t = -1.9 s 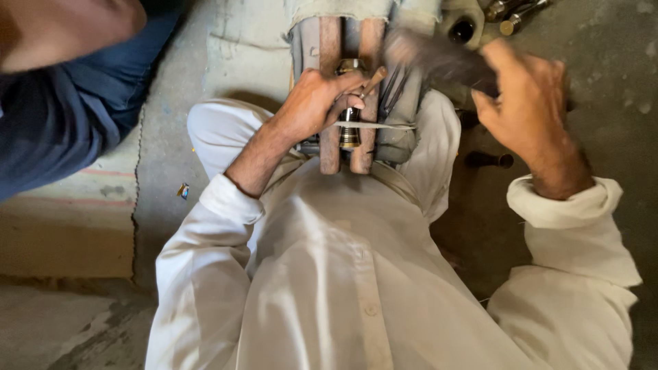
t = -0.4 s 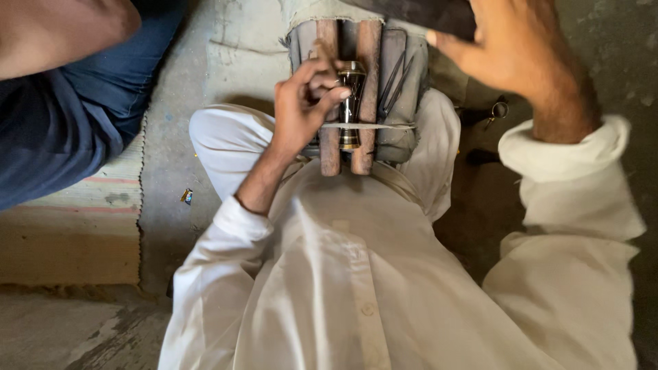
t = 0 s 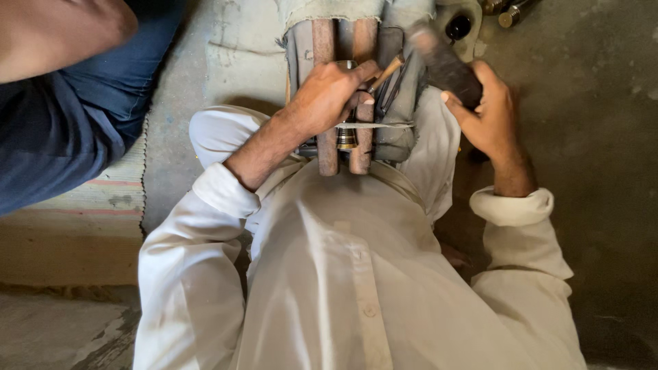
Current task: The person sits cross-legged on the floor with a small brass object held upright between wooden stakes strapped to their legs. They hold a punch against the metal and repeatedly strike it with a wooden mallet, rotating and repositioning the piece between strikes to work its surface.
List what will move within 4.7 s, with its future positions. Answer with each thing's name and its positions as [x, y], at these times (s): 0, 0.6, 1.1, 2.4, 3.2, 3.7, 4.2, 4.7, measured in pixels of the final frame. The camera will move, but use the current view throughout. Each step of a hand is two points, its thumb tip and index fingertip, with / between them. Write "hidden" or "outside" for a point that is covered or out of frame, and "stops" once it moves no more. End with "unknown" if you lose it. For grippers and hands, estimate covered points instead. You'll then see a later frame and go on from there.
dark wooden mallet stick: [461, 80] [466, 91] [478, 81] [513, 40] [471, 77] [472, 82] [479, 93] [479, 73]
wooden-handled engraving punch: [378, 80] [383, 85] [373, 85] [356, 80] [378, 82] [380, 88] [377, 85] [372, 84]
left hand: [368, 97]/[376, 67] [372, 97]/[380, 74] [363, 98]/[369, 72] [355, 95]/[347, 81] [370, 101]/[375, 74] [368, 105]/[376, 81] [367, 98]/[375, 75] [365, 98]/[367, 78]
right hand: [442, 93]/[464, 85] [460, 105]/[477, 93] [464, 95]/[481, 80] [484, 64]/[500, 46] [468, 95]/[483, 78] [463, 100]/[476, 88] [449, 104]/[469, 92] [472, 85]/[482, 64]

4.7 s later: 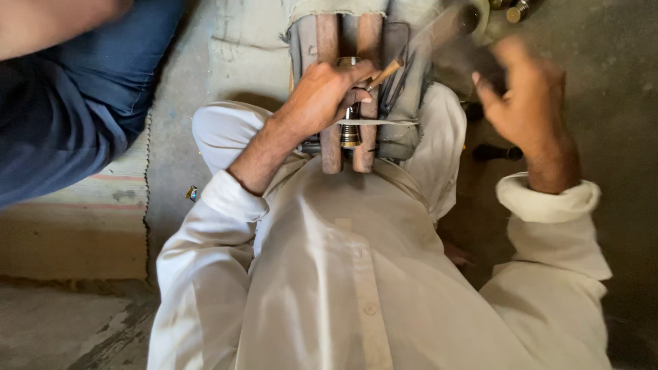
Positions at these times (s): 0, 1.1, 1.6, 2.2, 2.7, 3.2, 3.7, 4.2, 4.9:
dark wooden mallet stick: [486, 70] [493, 31] [514, 38] [466, 45] [468, 81] [438, 125] [437, 122] [437, 126] [436, 129]
wooden-handled engraving punch: [377, 80] [351, 83] [376, 77] [338, 90] [289, 85] [339, 65] [322, 58] [297, 43] [357, 52]
left hand: [370, 95]/[372, 74] [358, 96]/[350, 79] [371, 92]/[365, 78] [351, 98]/[336, 87] [305, 97]/[298, 89] [359, 88]/[342, 55] [351, 78]/[346, 44] [311, 56]/[309, 38] [360, 76]/[361, 54]
right hand: [478, 82]/[489, 61] [491, 53]/[487, 27] [492, 61]/[501, 29] [470, 52]/[470, 33] [437, 96]/[446, 88] [416, 114]/[420, 115] [414, 111]/[419, 113] [414, 117]/[417, 120] [411, 124]/[413, 122]

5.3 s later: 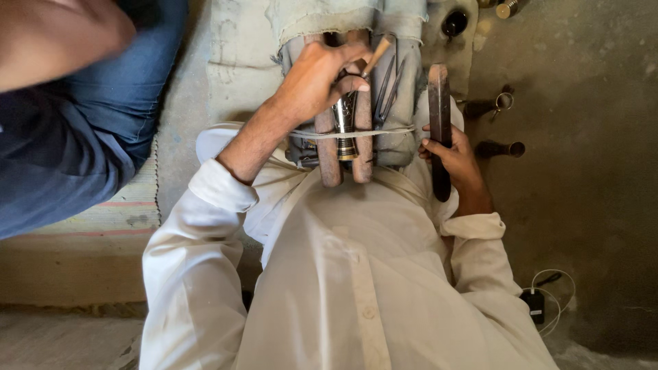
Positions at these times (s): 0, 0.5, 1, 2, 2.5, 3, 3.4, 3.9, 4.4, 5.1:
dark wooden mallet stick: [440, 128] [451, 100] [465, 77] [460, 83] [465, 73] [468, 30] [469, 11] [465, 13] [465, 16] [479, 64]
wooden-handled engraving punch: [370, 65] [370, 69] [350, 89] [351, 46] [370, 67] [360, 61] [354, 62] [328, 63] [338, 67] [376, 65]
left hand: [369, 88]/[373, 57] [367, 88]/[364, 63] [354, 92]/[339, 86] [360, 77]/[355, 47] [363, 84]/[369, 52] [360, 77]/[354, 55] [358, 75]/[345, 62] [348, 74]/[329, 70] [352, 75]/[336, 74] [370, 81]/[376, 50]
right hand: [416, 132]/[417, 120] [428, 115]/[445, 107] [467, 84]/[466, 52] [447, 99]/[459, 75] [463, 78]/[476, 58] [467, 56]/[470, 17] [470, 29]/outside [480, 26]/outside [475, 33]/[453, 8] [476, 72]/[488, 49]

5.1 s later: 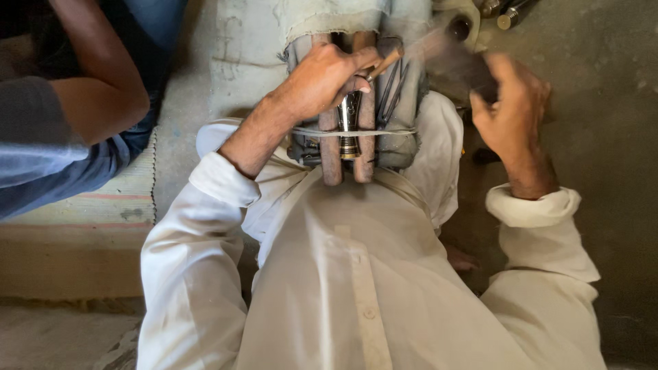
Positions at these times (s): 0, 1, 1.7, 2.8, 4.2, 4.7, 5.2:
dark wooden mallet stick: [478, 74] [473, 5] [440, 21] [486, 95] [473, 73] [481, 91] [473, 123]
wooden-handled engraving punch: [377, 70] [352, 63] [344, 88] [384, 75] [347, 49] [382, 83] [388, 95]
left hand: [371, 85]/[378, 55] [361, 78]/[346, 63] [358, 91]/[338, 87] [373, 91]/[385, 67] [361, 75]/[355, 54] [373, 96]/[379, 77] [374, 102]/[391, 86]
right hand: [475, 82]/[487, 60] [484, 30]/[488, 3] [472, 27]/[452, 6] [455, 104]/[478, 89] [460, 94]/[471, 68] [479, 101]/[494, 79] [467, 135]/[482, 112]

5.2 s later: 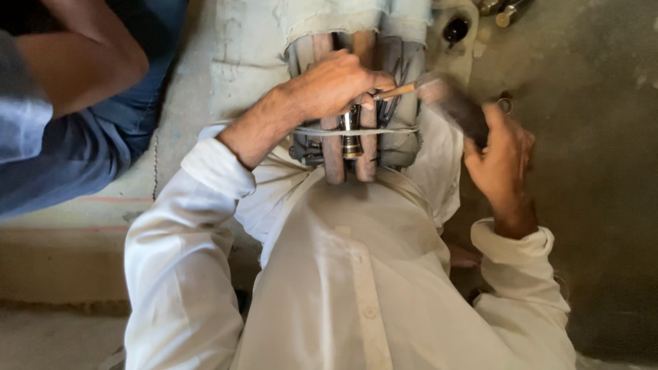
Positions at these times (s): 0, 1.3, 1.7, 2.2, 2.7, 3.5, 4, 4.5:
dark wooden mallet stick: [472, 121] [443, 7] [467, 34] [497, 65] [495, 84] [466, 27] [463, 19] [460, 12]
wooden-handled engraving punch: [387, 95] [343, 76] [360, 76] [380, 85] [377, 95] [348, 81] [336, 78] [349, 76]
left hand: [373, 102]/[390, 86] [361, 85]/[346, 68] [367, 87]/[363, 67] [363, 97]/[378, 78] [345, 106]/[376, 87] [355, 92]/[352, 75] [357, 91]/[345, 75] [363, 87]/[354, 73]
right hand: [466, 134]/[481, 110] [456, 24]/outside [470, 51]/[458, 17] [500, 76]/[496, 43] [488, 101]/[507, 77] [467, 35]/[435, 6] unknown

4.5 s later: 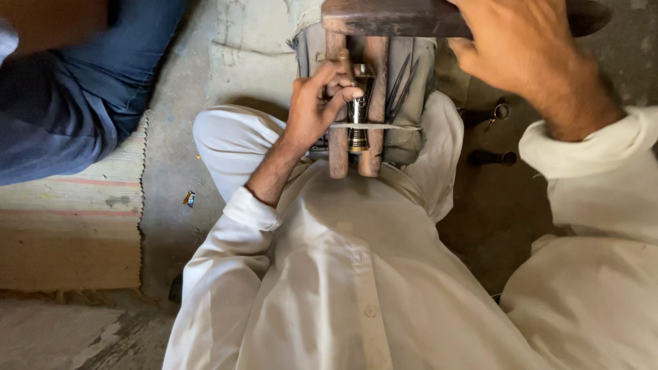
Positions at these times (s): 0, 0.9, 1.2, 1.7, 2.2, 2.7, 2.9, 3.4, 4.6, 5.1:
dark wooden mallet stick: [461, 16] [488, 81] [509, 74] [489, 94] [462, 30] [479, 33] [498, 52] [482, 86] [472, 47] [484, 75]
wooden-handled engraving punch: [347, 72] [372, 91] [370, 95] [347, 78] [345, 78] [355, 83] [369, 84] [373, 87] [348, 88] [372, 85]
left hand: [360, 84]/[351, 70] [348, 101]/[369, 87] [343, 104]/[367, 89] [354, 97]/[356, 78] [351, 95]/[350, 74] [360, 102]/[355, 77] [369, 101]/[366, 78] [363, 100]/[369, 78] [353, 104]/[347, 83] [363, 98]/[366, 76]
right hand: [463, 35]/[465, 4] [490, 95]/[496, 62] [498, 102]/[510, 72] [484, 109]/[483, 78] [469, 53]/[463, 25] [488, 60]/[481, 20] [498, 75]/[492, 47] [482, 100]/[487, 71] [480, 61]/[478, 33] [483, 87]/[492, 63]

